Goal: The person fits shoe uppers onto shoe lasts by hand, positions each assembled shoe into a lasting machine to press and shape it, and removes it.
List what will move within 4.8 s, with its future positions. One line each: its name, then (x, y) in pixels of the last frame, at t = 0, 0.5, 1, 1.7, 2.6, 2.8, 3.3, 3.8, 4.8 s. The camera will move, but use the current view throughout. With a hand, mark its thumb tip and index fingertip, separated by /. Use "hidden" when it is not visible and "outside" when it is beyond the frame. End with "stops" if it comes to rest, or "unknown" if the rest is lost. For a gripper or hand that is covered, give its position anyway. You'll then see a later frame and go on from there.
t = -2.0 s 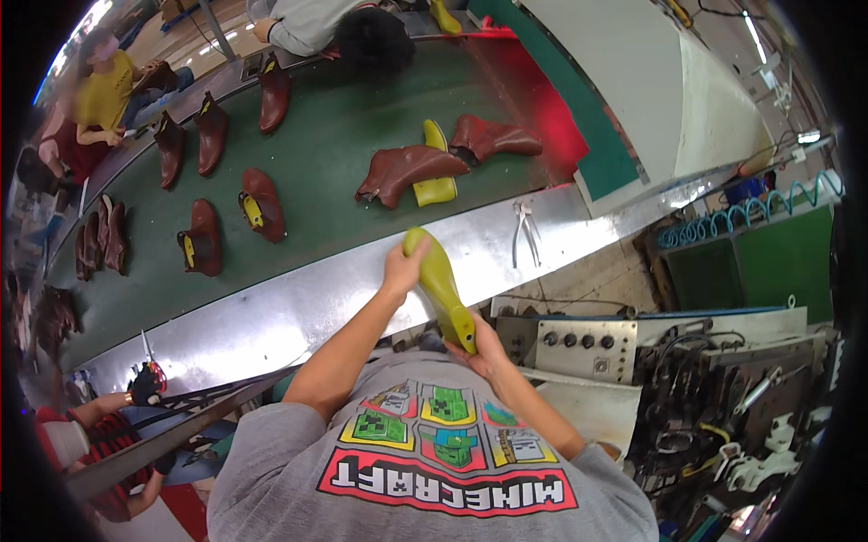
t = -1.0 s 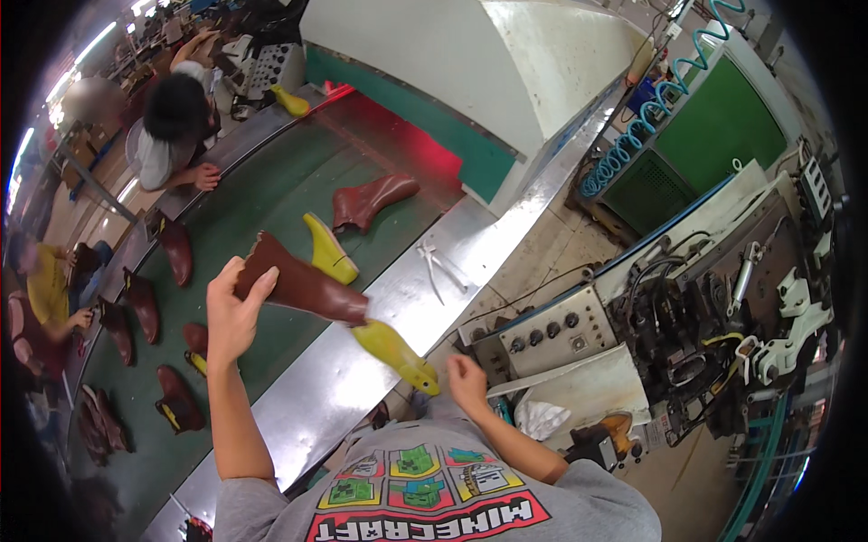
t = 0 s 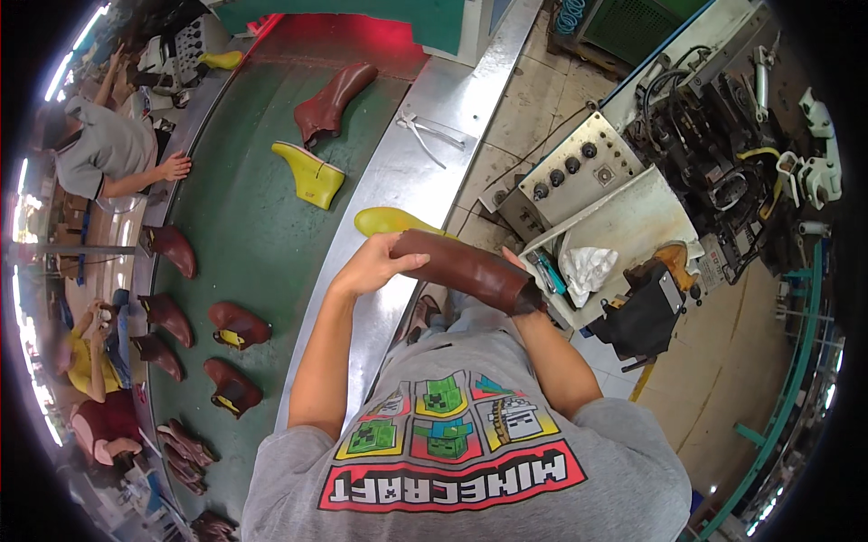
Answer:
yellow-green shoe last: (400, 224) (460, 259) (448, 249) (376, 293) (386, 314) (496, 361) (761, 387) (798, 394) (730, 312)
brown leather boot upper: (468, 271) (413, 242) (409, 235) (362, 269) (403, 282) (465, 298) (692, 412) (731, 415) (740, 265)
left hand: (430, 259)/(430, 248) (381, 226)/(377, 227) (368, 207)/(364, 214) (299, 261)/(310, 261) (341, 242)/(357, 244) (409, 216)/(413, 216) (716, 358)/(706, 332) (753, 385)/(754, 357) (747, 227)/(721, 228)
right hand: (509, 251)/(481, 256) (460, 234)/(447, 239) (462, 230)/(457, 236) (418, 245)/(407, 265) (435, 356)/(441, 291) (521, 369)/(541, 315) (694, 370)/(690, 347) (731, 379)/(740, 359) (743, 263)/(727, 248)

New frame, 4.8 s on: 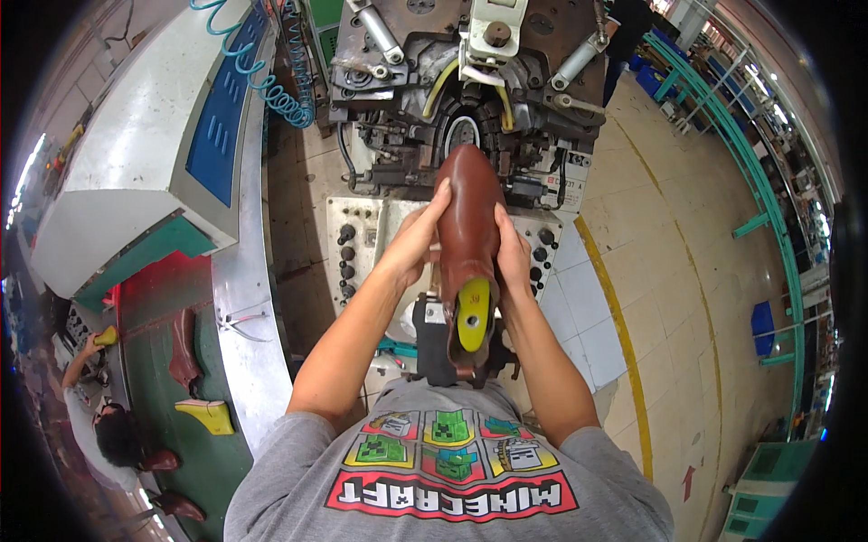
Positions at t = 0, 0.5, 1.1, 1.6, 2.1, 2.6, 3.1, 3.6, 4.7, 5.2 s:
yellow-green shoe last: (472, 312) (482, 196) (477, 199) (470, 219) (464, 224) (463, 222) (464, 225) (465, 227) (473, 226) (473, 226)
brown leather boot upper: (469, 237) (471, 156) (469, 156) (466, 168) (464, 171) (466, 169) (466, 169) (466, 167) (469, 183) (469, 183)
left hand: (458, 184)/(460, 200) (458, 131)/(469, 151) (459, 132)/(462, 161) (438, 178)/(454, 186) (439, 157)/(466, 172) (453, 149)/(465, 166) (450, 148)/(463, 166) (446, 147)/(460, 166) (262, 413)/(282, 417) (209, 414)/(206, 437)
right hand: (504, 210)/(483, 209) (502, 148)/(486, 150) (504, 148)/(483, 165) (501, 191)/(487, 197) (502, 172)/(480, 179) (500, 164)/(482, 175) (501, 163)/(481, 174) (505, 161)/(484, 172) (506, 368)/(512, 378) (434, 400)/(446, 400)

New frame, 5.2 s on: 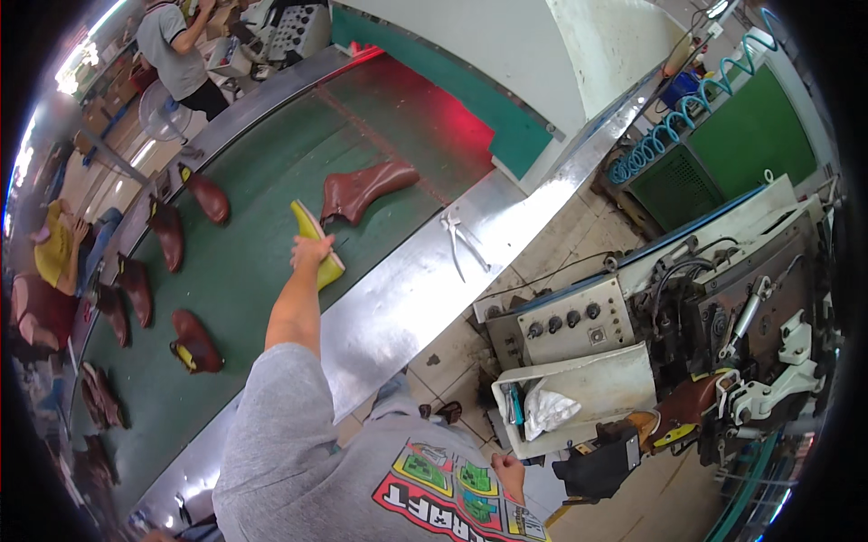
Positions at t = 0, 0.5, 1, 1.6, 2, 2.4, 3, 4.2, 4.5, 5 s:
yellow-green shoe last: (674, 435) (674, 435) (674, 435) (674, 435) (674, 435) (674, 435) (675, 432) (365, 417) (338, 382) hidden
brown leather boot upper: (685, 406) (685, 406) (685, 406) (685, 406) (685, 406) (685, 406) (691, 398) (354, 352) (325, 328) (324, 358)
yellow-green shoe last: (317, 247) (338, 271) (401, 365) (412, 342) (403, 332) (394, 325) (403, 337) stops
left hand: (337, 239)/(302, 241) (303, 306)/(325, 259) (358, 321)/(366, 316) (397, 302)/(400, 302) (385, 297)/(383, 301) (381, 303)/(367, 297) (424, 379)/(405, 355) (264, 475)/(271, 432) (253, 435)/(253, 397) (334, 422)/(291, 386)
right hand: (498, 456)/(498, 462) (375, 362)/(357, 344) (428, 408)/(443, 370) (440, 395)/(450, 371) (431, 384)/(442, 356) (677, 446)/(692, 442) (706, 429)/(713, 421) (381, 384)/(363, 377) (345, 365)/(322, 358) (292, 328)/(306, 337)

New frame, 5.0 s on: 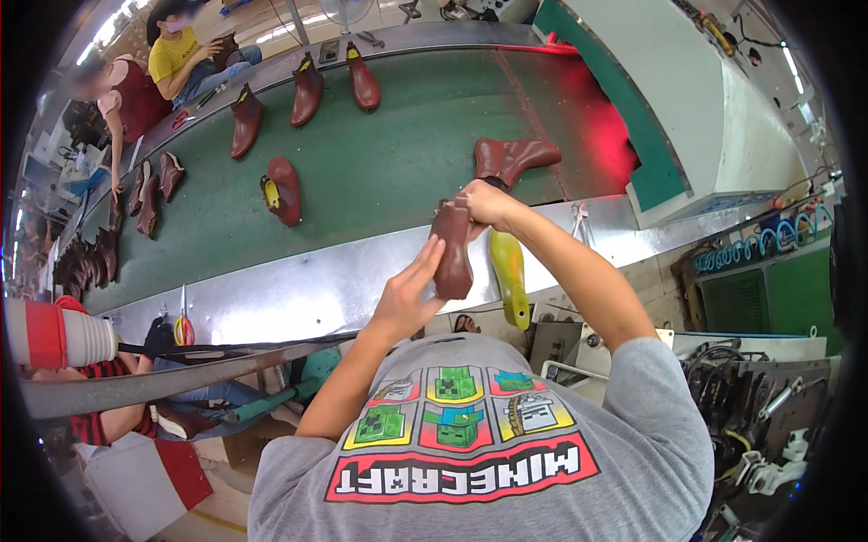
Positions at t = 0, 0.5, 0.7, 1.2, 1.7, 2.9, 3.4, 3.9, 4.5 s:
yellow-green shoe last: hidden hidden hidden hidden (399, 234) hidden hidden (366, 161) (350, 183)
brown leather boot upper: (453, 248) (451, 209) (451, 197) (450, 206) (410, 266) (451, 241) (439, 236) (381, 176) (361, 180)
brown leather boot upper: (513, 160) (513, 160) (513, 160) (513, 160) (513, 160) (513, 160) (513, 160) (513, 160) (494, 151)
left hand: (451, 298)/(448, 239) (459, 248)/(445, 197) (461, 235)/(452, 187) (457, 241)/(441, 193) (423, 241)/(419, 239) (474, 262)/(450, 222) (464, 253)/(432, 216) (389, 172)/(375, 174) (443, 273)/(422, 248)
right hand: (456, 202)/(458, 218) (463, 242)/(475, 194) (459, 236)/(472, 190) (461, 242)/(468, 195) (420, 223)/(424, 225) (465, 201)/(465, 213) (474, 183)/(468, 195) (518, 218)/(516, 225) (500, 166)/(506, 158)

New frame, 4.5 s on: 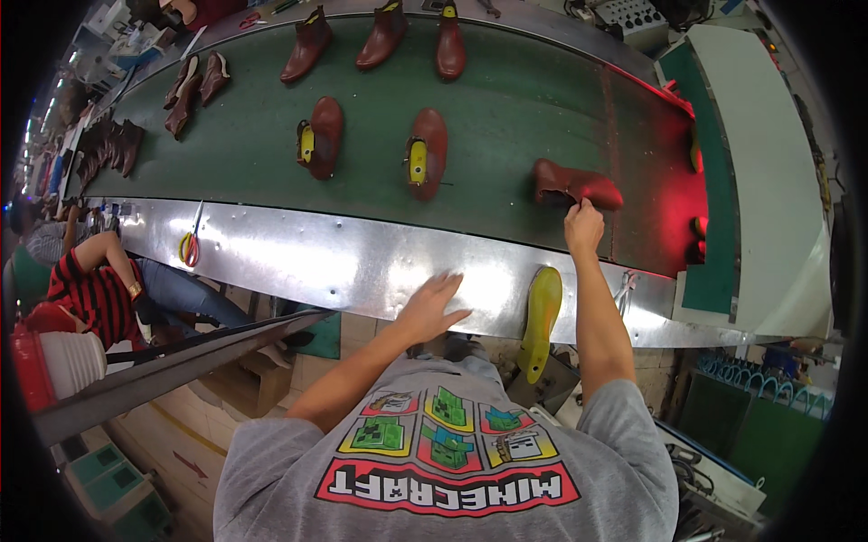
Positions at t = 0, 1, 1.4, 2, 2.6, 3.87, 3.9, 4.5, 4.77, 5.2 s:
yellow-green shoe last: (541, 321) (541, 321) (541, 321) (535, 372) (539, 366) (525, 484) (518, 495) outside stops
brown leather boot upper: (575, 186) (491, 408) (541, 391) (543, 327) (551, 325) (568, 443) (565, 451) outside outside outside
left hand: (475, 308)/(464, 271) (504, 342)/(504, 344) (566, 367)/(565, 358) (567, 291)/(559, 281) (580, 287)/(562, 278) (627, 403)/(615, 389) (629, 420)/(618, 403) outside outside outside
right hand: (577, 211)/(585, 203) (543, 435)/(521, 414) (547, 410)/(540, 393) (540, 360)/(536, 353) (544, 362)/(536, 359) (496, 469)/(551, 480) (496, 476)/(547, 484) outside outside outside

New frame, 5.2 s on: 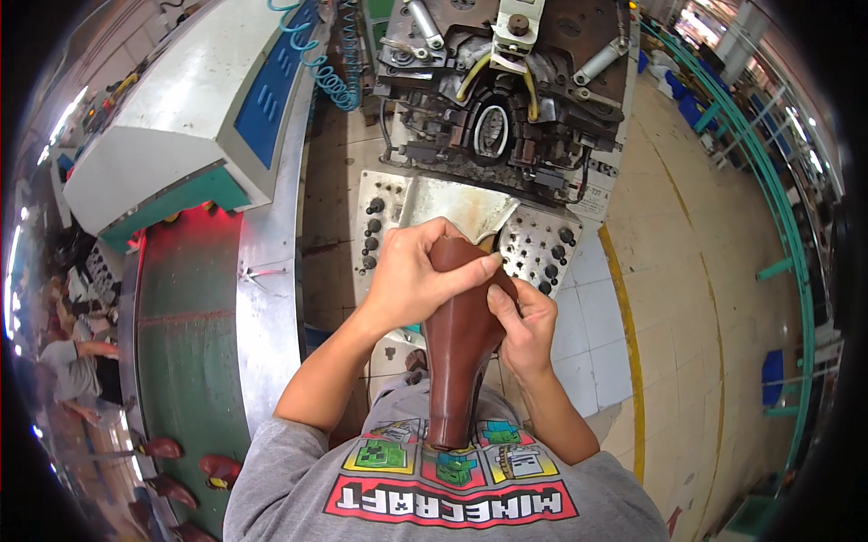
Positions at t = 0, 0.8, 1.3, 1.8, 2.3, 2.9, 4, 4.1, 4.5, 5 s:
yellow-green shoe last: (432, 354) (378, 385) (411, 367) (481, 265) (494, 179) (494, 174) (483, 199) stops
brown leather boot upper: (458, 339) (437, 305) (456, 281) (496, 198) (493, 141) (495, 139) (490, 154) stops
left hand: (497, 264)/(467, 255) (489, 266)/(468, 233) (502, 230)/(475, 209) (516, 111)/(494, 122) (482, 119)/(495, 139) (483, 117)/(491, 144) (471, 141)/(491, 155) (479, 135)/(498, 155) (477, 133)/(486, 149) (473, 134)/(485, 148)
right hand: (497, 294)/(492, 277) (482, 238)/(495, 239) (513, 255)/(517, 241) (524, 182)/(512, 182) (520, 135)/(506, 142) (520, 135)/(507, 142) (522, 159)/(503, 159) stops

